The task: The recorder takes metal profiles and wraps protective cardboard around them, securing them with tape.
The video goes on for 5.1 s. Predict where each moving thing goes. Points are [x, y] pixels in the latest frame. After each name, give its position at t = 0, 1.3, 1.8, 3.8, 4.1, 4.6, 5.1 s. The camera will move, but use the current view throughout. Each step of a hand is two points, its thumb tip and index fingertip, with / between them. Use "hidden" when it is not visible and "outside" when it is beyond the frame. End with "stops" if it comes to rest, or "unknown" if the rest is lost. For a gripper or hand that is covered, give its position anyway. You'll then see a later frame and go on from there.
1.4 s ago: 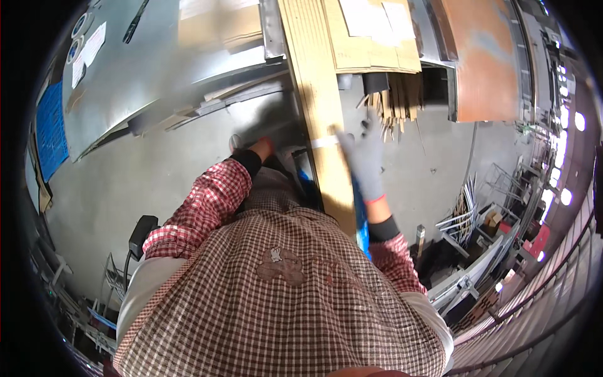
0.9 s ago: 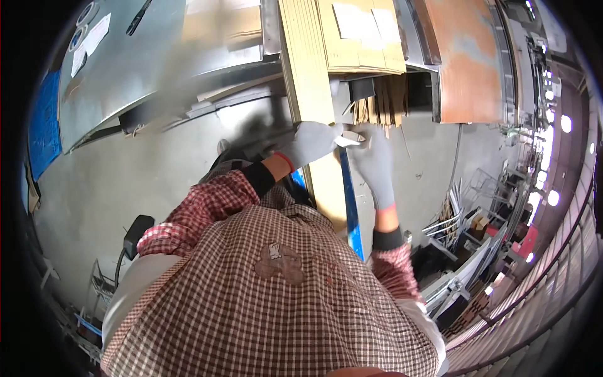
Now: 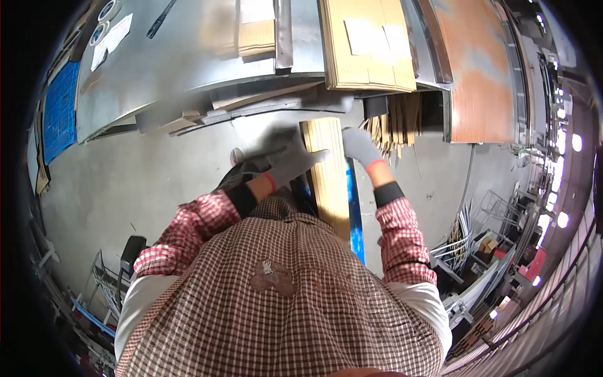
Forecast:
long cardboard-wrapped bundle with tape bands: [331, 193] [342, 213] [334, 225] [338, 257] [339, 265] [305, 274] [294, 259]
roll of tape: hidden hidden hidden [384, 239] [353, 296] [307, 293] [273, 266]
left hand: [323, 153]/[317, 137] [313, 150]/[315, 150] [331, 142]/[337, 126] [345, 68]/[347, 43] [321, 219]/[354, 220] [275, 245]/[307, 252] [291, 249]/[300, 239]
right hand: [349, 141]/[345, 136] [319, 141]/[323, 131] [336, 131]/[342, 131] [392, 251]/[396, 239] [359, 308]/[365, 295] [326, 309]/[331, 296] [255, 260]/[288, 255]

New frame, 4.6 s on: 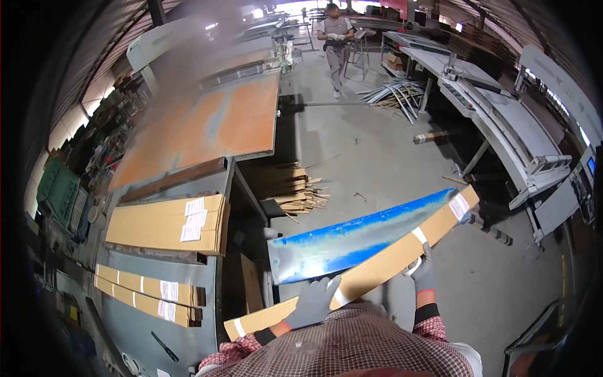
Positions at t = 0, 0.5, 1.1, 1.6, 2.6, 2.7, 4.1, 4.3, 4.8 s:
long cardboard-wrapped bundle with tape bands: [367, 276] [343, 288] [383, 305] [480, 243] [203, 273] [198, 271] [149, 266] stops
roll of tape: [412, 267] [362, 305] [398, 287] hidden [347, 278] [332, 280] hidden [278, 222] [196, 236]
left hand: [335, 304]/[336, 277] [327, 291]/[331, 282] [375, 297]/[373, 283] [443, 301]/[450, 298] [210, 282]/[207, 283] [209, 284]/[202, 288] [217, 249]/[220, 247] [216, 252]/[217, 251] [220, 254]/[222, 251]
right hand: [429, 244]/[415, 240] [348, 322]/[355, 292] [378, 323]/[384, 287] [548, 226]/[538, 194] [337, 258]/[338, 268] [317, 259]/[320, 271] [280, 226]/[286, 220] [275, 228]/[280, 221] [201, 248]/[197, 250]

